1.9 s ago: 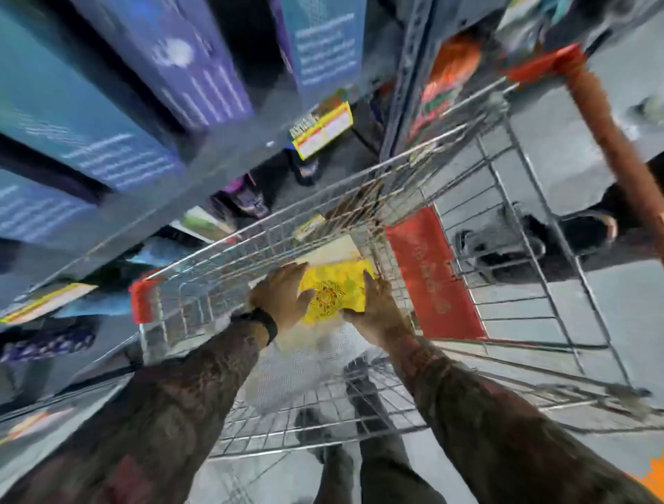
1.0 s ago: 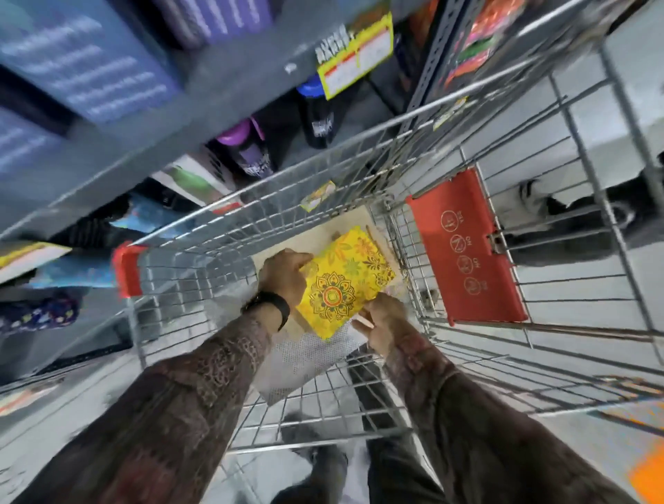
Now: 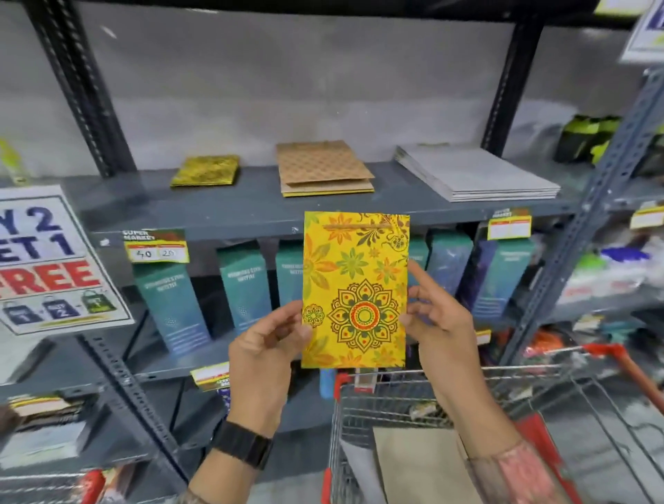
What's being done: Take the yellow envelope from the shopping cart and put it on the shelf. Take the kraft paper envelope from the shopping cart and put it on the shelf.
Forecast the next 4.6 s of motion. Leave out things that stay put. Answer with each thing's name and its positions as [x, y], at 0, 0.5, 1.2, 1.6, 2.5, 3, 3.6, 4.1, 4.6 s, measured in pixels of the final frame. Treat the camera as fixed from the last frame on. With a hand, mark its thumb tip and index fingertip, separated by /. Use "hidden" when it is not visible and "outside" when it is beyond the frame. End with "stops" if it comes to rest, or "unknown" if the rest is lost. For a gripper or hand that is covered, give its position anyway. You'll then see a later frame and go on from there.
yellow floral-patterned envelope: [355, 290] [250, 174] [204, 161] [216, 163] stops
kraft paper envelope: [425, 473] [425, 473] [425, 473] [425, 473] [425, 473] [424, 478] [469, 409] [424, 254] [404, 238]
left hand: [308, 330]/[305, 307] [209, 212]/[198, 186] [180, 164]/[188, 165] [194, 129]/[199, 112] [403, 421]/[408, 418] [395, 434]/[393, 432] [417, 366]/[428, 358] [366, 290]/[366, 267] [355, 281]/[346, 254]
right hand: [400, 320]/[413, 264] [293, 209]/[281, 171] [223, 166]/[222, 162] [262, 141]/[255, 114] [450, 460]/[450, 457] unknown

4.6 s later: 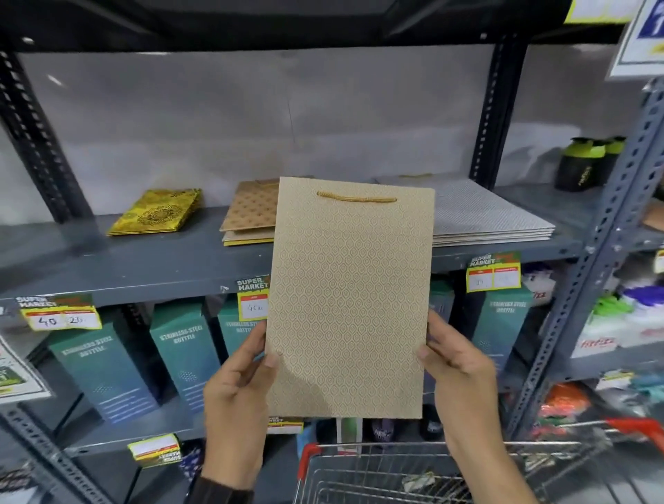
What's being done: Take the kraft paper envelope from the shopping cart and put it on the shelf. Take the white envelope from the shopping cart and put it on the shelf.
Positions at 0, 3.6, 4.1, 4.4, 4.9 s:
kraft paper envelope: [351, 297] [271, 203] stops
white dotted envelope: hidden [463, 473] [393, 193] [373, 213] [404, 228]
left hand: [276, 360]/[268, 325] [402, 398]/[415, 390] [285, 222]/[288, 198] [269, 232]/[264, 198] [324, 233]/[321, 207]
right hand: [417, 351]/[420, 309] outside [503, 230]/[519, 182] [476, 256]/[480, 207] [504, 275]/[499, 239]

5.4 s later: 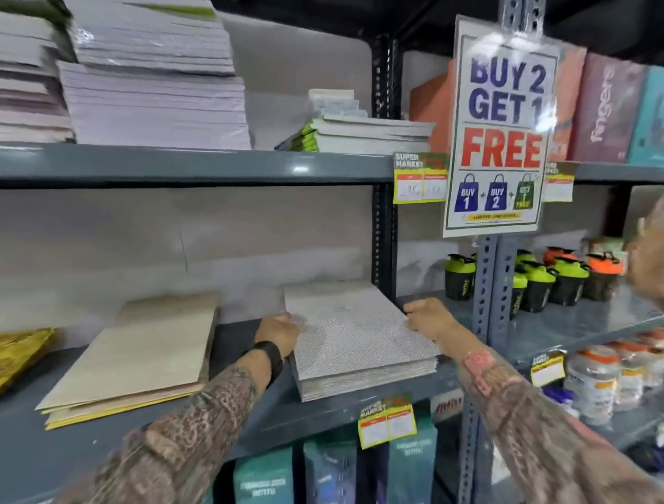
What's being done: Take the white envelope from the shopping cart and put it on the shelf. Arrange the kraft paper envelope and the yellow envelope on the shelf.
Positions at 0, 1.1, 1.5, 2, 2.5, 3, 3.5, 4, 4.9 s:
yellow floral-patterned envelope: [16, 353] [16, 353] [16, 353] [16, 353] [16, 353] [16, 353] [16, 353] [29, 363] [47, 364]
white dotted envelope: [353, 325] [349, 332] [349, 332] [376, 328] stops
left hand: [294, 329]/[293, 324] [311, 326]/[317, 332] [344, 384]/[305, 349] [159, 351]/[161, 313] [82, 400]/[87, 366] [55, 353]/[93, 356] [38, 393]/[31, 355] outside outside
right hand: [410, 327]/[408, 323] [408, 327]/[402, 328] [414, 375]/[407, 348] [253, 336]/[259, 306] [134, 390]/[183, 331] [149, 359]/[192, 337] [128, 368]/[174, 319] outside outside/[6, 360]

